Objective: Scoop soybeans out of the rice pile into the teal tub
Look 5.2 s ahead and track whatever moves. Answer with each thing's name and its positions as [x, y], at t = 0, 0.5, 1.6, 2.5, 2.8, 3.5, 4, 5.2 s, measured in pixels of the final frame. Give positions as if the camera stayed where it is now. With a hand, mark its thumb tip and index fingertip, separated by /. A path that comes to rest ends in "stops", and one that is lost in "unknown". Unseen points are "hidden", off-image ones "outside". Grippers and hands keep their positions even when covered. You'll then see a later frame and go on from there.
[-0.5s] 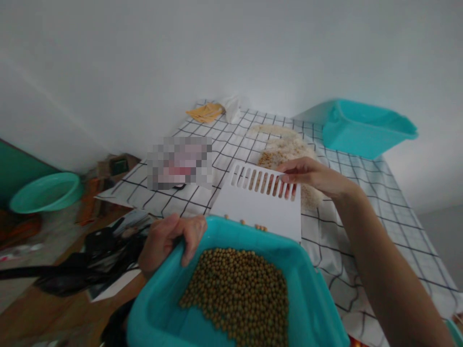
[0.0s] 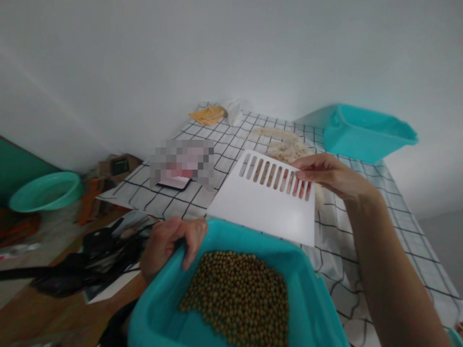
white slotted plastic scraper: [266, 198] [285, 157] [264, 184] [259, 194] [258, 194] [257, 197] [258, 197] [273, 183]
teal tub with soybeans: hidden hidden [232, 276] [233, 282] [233, 283] [234, 287] stops
right hand: [292, 177]/[287, 184] [306, 147]/[303, 150] [283, 166]/[282, 176] [276, 174]/[274, 183] [275, 174]/[274, 184] [273, 177]/[268, 186] [275, 175]/[271, 184] [290, 170]/[290, 173]

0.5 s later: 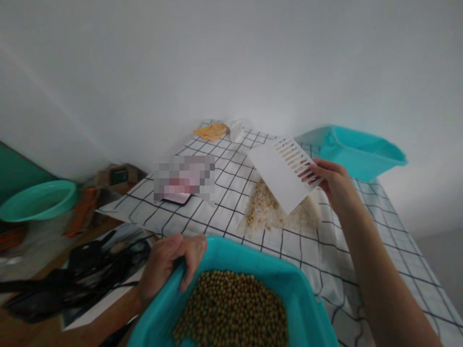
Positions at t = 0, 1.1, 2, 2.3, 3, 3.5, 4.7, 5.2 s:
white slotted plastic scraper: [284, 174] [263, 201] [258, 211] [258, 211] [257, 214] [257, 214] [272, 200] [252, 216]
teal tub with soybeans: hidden [231, 299] [231, 306] [232, 307] [232, 312] stops
right hand: [304, 166]/[301, 168] [282, 184]/[281, 193] [276, 192]/[273, 200] [275, 192]/[273, 201] [273, 194]/[267, 203] [275, 193]/[271, 201] [289, 188]/[289, 190] [271, 202]/[271, 206]

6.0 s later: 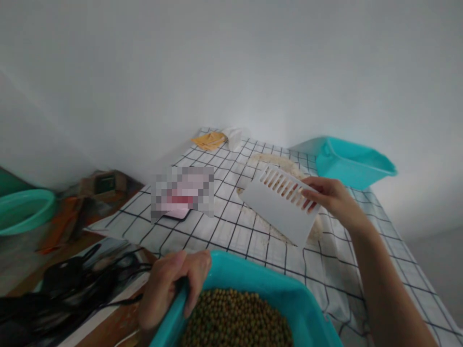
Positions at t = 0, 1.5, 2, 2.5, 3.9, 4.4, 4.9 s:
white slotted plastic scraper: [281, 202] [256, 216] [284, 191] [275, 210] [305, 168] [289, 182] [281, 189]
teal tub with soybeans: [239, 313] [248, 303] hidden hidden [246, 300] [244, 297] [243, 293]
right hand: [298, 192]/[295, 195] [268, 207]/[272, 208] [300, 180]/[308, 183] [284, 199]/[287, 199] [323, 166]/[323, 167] [304, 175]/[303, 176] [297, 184]/[295, 184]

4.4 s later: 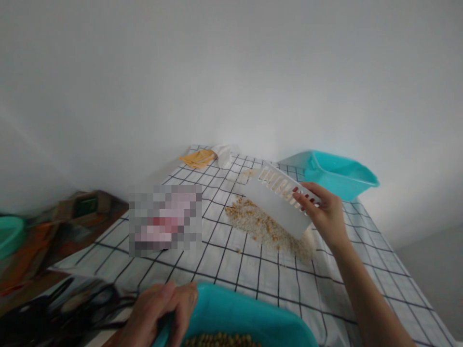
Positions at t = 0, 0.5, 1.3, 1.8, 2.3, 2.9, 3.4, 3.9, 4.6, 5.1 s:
white slotted plastic scraper: [279, 200] [271, 208] [267, 216] [267, 217] [269, 218] [268, 222] [270, 219] [268, 223] [267, 223] [266, 227]
teal tub with soybeans: [234, 340] [232, 335] outside outside outside outside outside outside outside outside
right hand: [293, 192]/[292, 193] [286, 202]/[285, 202] [280, 208]/[279, 209] [280, 208]/[277, 210] [280, 209]/[277, 211] [281, 211]/[279, 212] [280, 210]/[277, 211] [279, 213]/[277, 213] [278, 213]/[277, 215] [277, 215]/[277, 217]

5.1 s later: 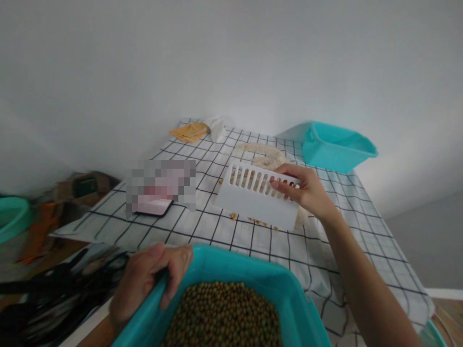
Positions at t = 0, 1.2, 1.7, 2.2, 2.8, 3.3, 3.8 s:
white slotted plastic scraper: [258, 196] [258, 195] [258, 193] [254, 197] [250, 201] [248, 202] [252, 197]
right hand: [269, 184]/[270, 186] [268, 183]/[267, 185] [268, 182]/[267, 184] [265, 184]/[264, 186] [262, 187]/[262, 190] [259, 190]/[260, 193] [264, 184]/[266, 187]

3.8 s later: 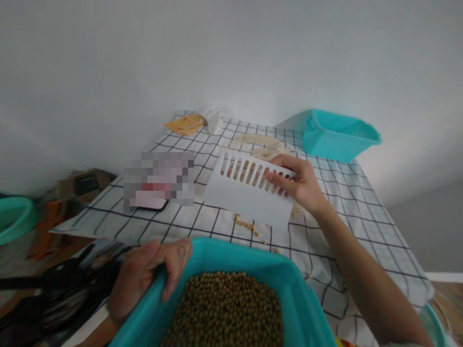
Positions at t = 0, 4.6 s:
white slotted plastic scraper: [250, 188] [269, 174]
right hand: [262, 175]/[265, 178] [280, 163]/[282, 163]

